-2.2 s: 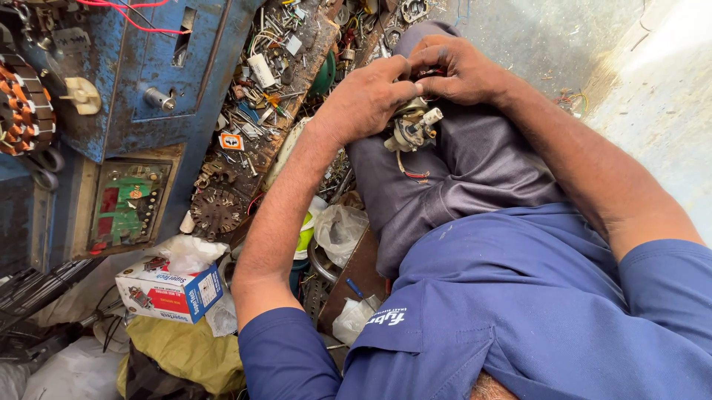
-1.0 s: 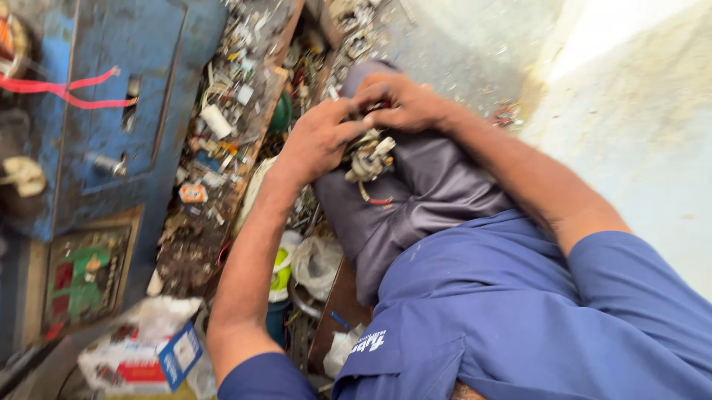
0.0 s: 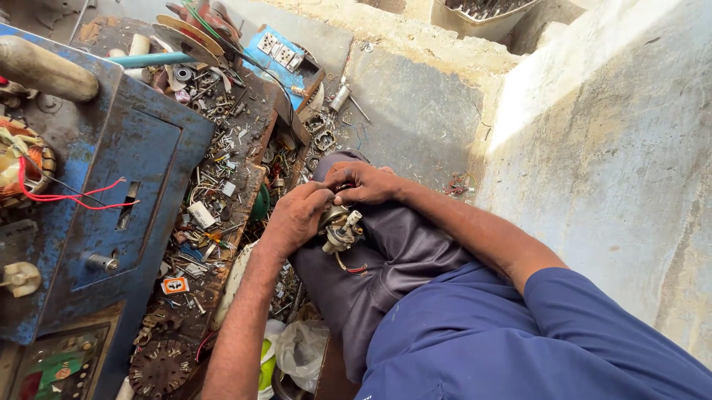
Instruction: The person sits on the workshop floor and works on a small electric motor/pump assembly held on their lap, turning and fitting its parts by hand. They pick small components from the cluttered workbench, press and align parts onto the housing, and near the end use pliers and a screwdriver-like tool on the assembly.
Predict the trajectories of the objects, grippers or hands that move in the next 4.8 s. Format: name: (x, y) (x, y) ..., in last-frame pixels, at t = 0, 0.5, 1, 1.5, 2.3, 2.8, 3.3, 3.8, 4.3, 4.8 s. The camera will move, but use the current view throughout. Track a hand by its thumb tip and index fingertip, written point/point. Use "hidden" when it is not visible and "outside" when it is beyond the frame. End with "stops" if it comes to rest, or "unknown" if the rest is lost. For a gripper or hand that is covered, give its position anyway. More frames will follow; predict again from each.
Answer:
metal fan motor with cream plastic arm: (338, 224) (329, 236) (313, 243) (309, 252) (306, 263) (310, 277) (279, 296) (263, 312) stops
left hand: (326, 206)/(330, 198) (335, 210)/(332, 198) (343, 205)/(339, 190) (346, 203)/(344, 196) (343, 207)/(347, 186) (342, 200)/(341, 186) (209, 293)/(205, 292) (217, 293)/(219, 293) (216, 283)/(214, 281) (208, 283)/(203, 278)
right hand: (337, 204)/(322, 193) (348, 208)/(339, 202) (349, 205)/(343, 199) (352, 203)/(342, 195) (348, 201)/(338, 196) (353, 206)/(346, 201) (353, 229)/(338, 219) (349, 226)/(335, 206) (345, 222)/(339, 210) (341, 233)/(333, 218)

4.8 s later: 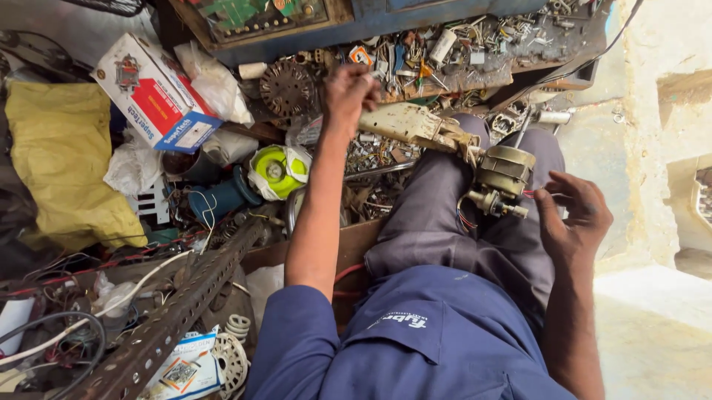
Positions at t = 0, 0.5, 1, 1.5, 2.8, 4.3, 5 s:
metal fan motor with cream plastic arm: (503, 172) (503, 172) (503, 172) (503, 172) (503, 172) (615, 123) (611, 124)
long thin metal bolt: (367, 76) (485, 140) (492, 178) (498, 220) hidden hidden hidden
left hand: (369, 82)/(369, 73) (479, 144)/(484, 140) (487, 182)/(491, 175) (496, 221)/(496, 219) (399, 92)/(396, 99) (547, 154)/(548, 145) (543, 152)/(546, 145)
right hand: (538, 192)/(551, 176) (491, 159)/(501, 140) (499, 192)/(498, 188) (504, 230)/(510, 224) (562, 219)/(555, 210) (528, 188)/(536, 190) (527, 189)/(536, 189)

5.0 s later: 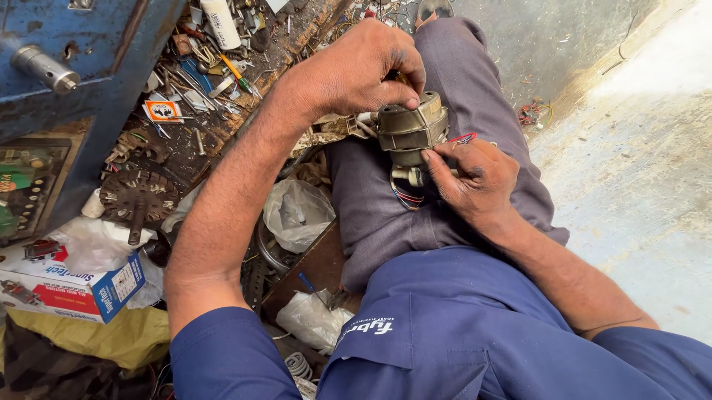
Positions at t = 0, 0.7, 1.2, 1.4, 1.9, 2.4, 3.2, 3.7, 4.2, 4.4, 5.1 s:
metal fan motor with cream plastic arm: (412, 127) (411, 125) (411, 125) (411, 125) (410, 123) (410, 124) (409, 112) (403, 105) (406, 108) (406, 110) (408, 128)
small yellow-handled screwdriver: (398, 77) (405, 74) hidden hidden hidden hidden hidden (418, 60) (413, 65) (410, 67) hidden
left hand: (413, 102)/(414, 85) (414, 105)/(418, 86) (419, 99)/(421, 84) (421, 109)/(425, 94) (418, 95)/(418, 82) (418, 98)/(420, 83) (421, 84)/(427, 76) (425, 75)/(433, 64) (432, 76)/(438, 72) (431, 82)/(439, 75) (425, 107)/(437, 101)

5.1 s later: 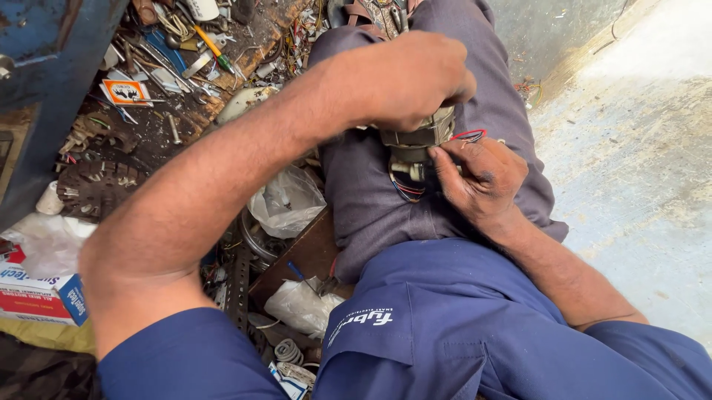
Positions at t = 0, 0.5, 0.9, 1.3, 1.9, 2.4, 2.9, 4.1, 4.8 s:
metal fan motor with cream plastic arm: (417, 131) (414, 133) (409, 163) (403, 135) (377, 113) (370, 102) (364, 105) (385, 96) (356, 117)
long thin metal bolt: hidden (412, 61) (367, 155) hidden hidden hidden hidden hidden hidden
left hand: (429, 105)/(441, 99) (391, 89)/(387, 81) (398, 195)/(366, 148) (367, 133)/(368, 123) (354, 140)/(304, 95) (367, 143)/(322, 110) (342, 121)/(324, 126) (378, 130)/(351, 138) (344, 141)/(337, 142)
right hand: (434, 148)/(444, 147) (454, 159)/(464, 145) (429, 200)/(416, 118) (413, 146)/(415, 90) (369, 73)/(407, 110) (384, 56)/(406, 82) (369, 64)/(364, 71) (404, 56)/(389, 65) (391, 121)/(374, 109)

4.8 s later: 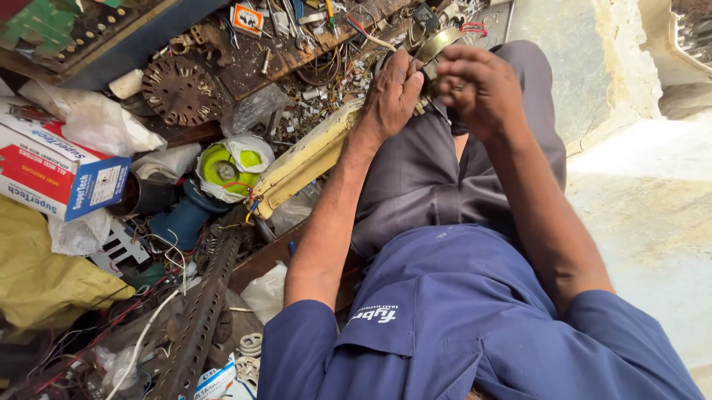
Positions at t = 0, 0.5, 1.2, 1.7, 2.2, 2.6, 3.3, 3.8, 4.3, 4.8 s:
metal fan motor with cream plastic arm: (436, 56) (440, 57) (440, 63) (445, 64) (440, 64) (439, 60) (432, 63) (439, 63) (442, 58) (424, 67)
long thin metal bolt: hidden hidden hidden hidden (438, 120) (440, 117) (416, 81) (411, 66) (418, 73) (412, 61)
left hand: (417, 75)/(409, 77) (416, 74)/(411, 82) (251, 28)/(251, 7) (301, 49)/(305, 42) (434, 108)/(424, 110) (434, 99)/(426, 109) (430, 85)/(412, 77) (417, 72)/(405, 58) (429, 96)/(412, 71) (419, 71)/(417, 53)
right hand: (463, 66)/(453, 53) (470, 34)/(466, 22) (433, 47)/(455, 30) (441, 50)/(460, 32) (433, 45)/(461, 36) (432, 44)/(462, 35) (431, 44)/(462, 34) (444, 47)/(456, 26) (476, 14)/(489, 8) (488, 17)/(455, 21)

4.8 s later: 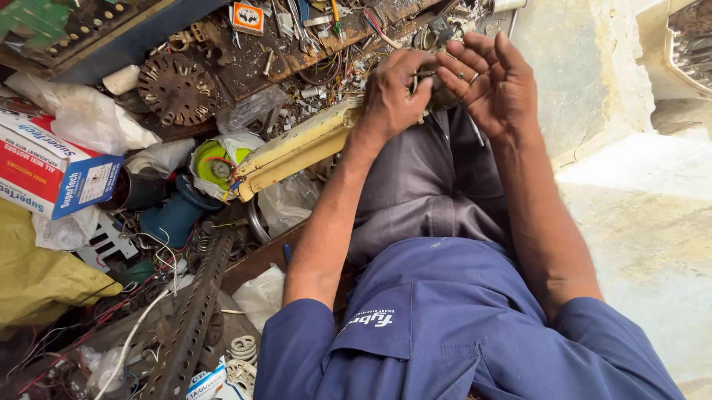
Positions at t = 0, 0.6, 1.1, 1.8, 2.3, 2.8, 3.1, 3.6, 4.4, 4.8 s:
metal fan motor with cream plastic arm: (436, 80) (442, 78) (440, 73) (436, 71) (437, 76) (432, 74) (430, 67) (428, 61) (443, 78) (436, 78)
left hand: (431, 84)/(430, 66) (421, 65)/(421, 64) (421, 70)/(417, 69) (421, 74)/(417, 74) (428, 75)/(414, 77) (419, 73)/(411, 78) (412, 67)/(405, 72) (404, 60)/(394, 66) (424, 80)/(417, 81) (426, 79)/(413, 82)
right hand: (504, 35)/(470, 37) (473, 61)/(473, 46) (437, 102)/(445, 86) (433, 102)/(443, 88) (433, 106)/(442, 93) (435, 107)/(445, 94) (431, 99)/(442, 90) (429, 94)/(436, 83) (438, 109)/(445, 97) (432, 109)/(441, 96)

